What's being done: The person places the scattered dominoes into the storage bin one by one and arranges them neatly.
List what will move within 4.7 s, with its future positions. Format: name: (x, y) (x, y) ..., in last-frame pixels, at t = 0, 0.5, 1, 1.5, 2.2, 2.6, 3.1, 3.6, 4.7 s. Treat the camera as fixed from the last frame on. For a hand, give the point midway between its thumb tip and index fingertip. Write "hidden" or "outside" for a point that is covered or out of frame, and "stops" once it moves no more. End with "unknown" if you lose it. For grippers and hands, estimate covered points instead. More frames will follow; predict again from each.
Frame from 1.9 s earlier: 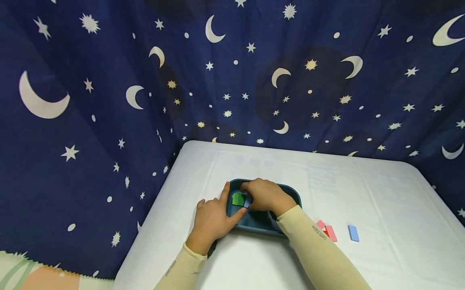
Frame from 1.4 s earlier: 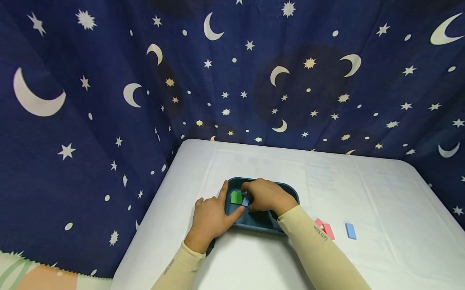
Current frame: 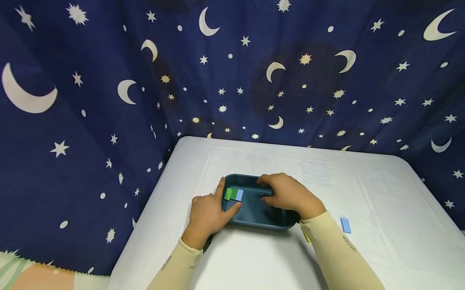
right hand: (267, 192) (304, 193) (319, 210) (322, 216) (322, 217) (321, 218) (321, 218) (321, 218) (319, 213)

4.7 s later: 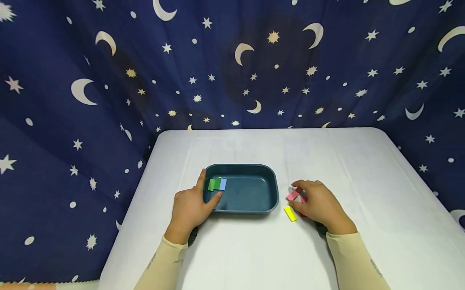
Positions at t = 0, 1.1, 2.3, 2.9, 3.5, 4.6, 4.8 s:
pink domino: (292, 196) (294, 189) (232, 173) (228, 186) stops
right hand: (300, 195) (301, 188) (237, 174) (233, 184) (232, 184) (245, 176) (262, 176)

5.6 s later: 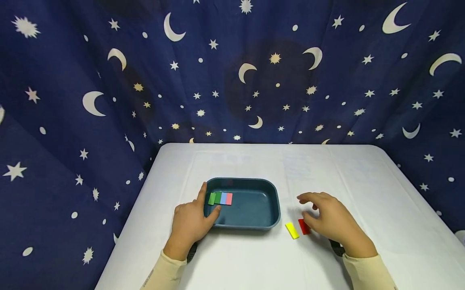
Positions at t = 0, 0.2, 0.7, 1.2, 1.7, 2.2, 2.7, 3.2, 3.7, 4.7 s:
red domino: (304, 226) (304, 226) (304, 226) (304, 226) (304, 226) (303, 225) (302, 224) (302, 223) (300, 222) (290, 194)
right hand: (309, 207) (311, 208) (312, 215) (308, 221) (309, 224) (308, 224) (308, 223) (307, 221) (305, 220) (293, 195)

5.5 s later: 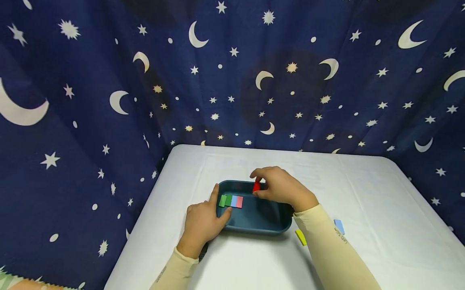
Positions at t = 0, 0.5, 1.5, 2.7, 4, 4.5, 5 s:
red domino: (256, 188) (243, 191) (245, 202) stops
right hand: (260, 188) (246, 193) (249, 202) (250, 198) (327, 218) (325, 225) (326, 227)

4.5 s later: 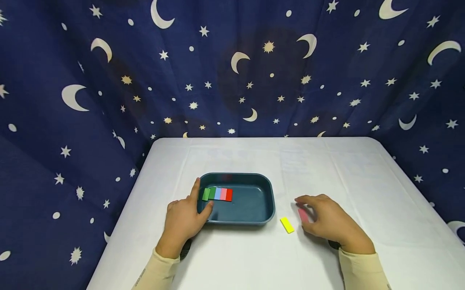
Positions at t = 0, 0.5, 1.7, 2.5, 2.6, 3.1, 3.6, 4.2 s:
pink domino: (304, 216) (304, 216) (303, 215) (303, 215) (303, 215) (301, 214) (295, 202) (261, 181)
right hand: (308, 212) (309, 214) (308, 215) (307, 213) (307, 213) (306, 212) (299, 200) (264, 180)

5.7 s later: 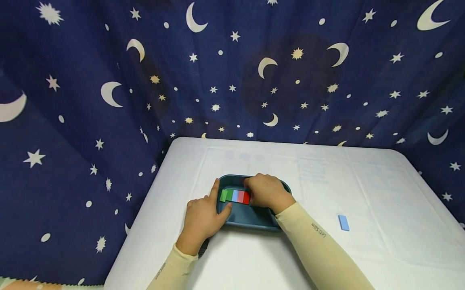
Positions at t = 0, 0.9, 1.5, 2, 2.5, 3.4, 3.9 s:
right hand: (258, 196) (256, 198) (265, 192) (309, 192) (327, 213) (326, 219) (318, 229)

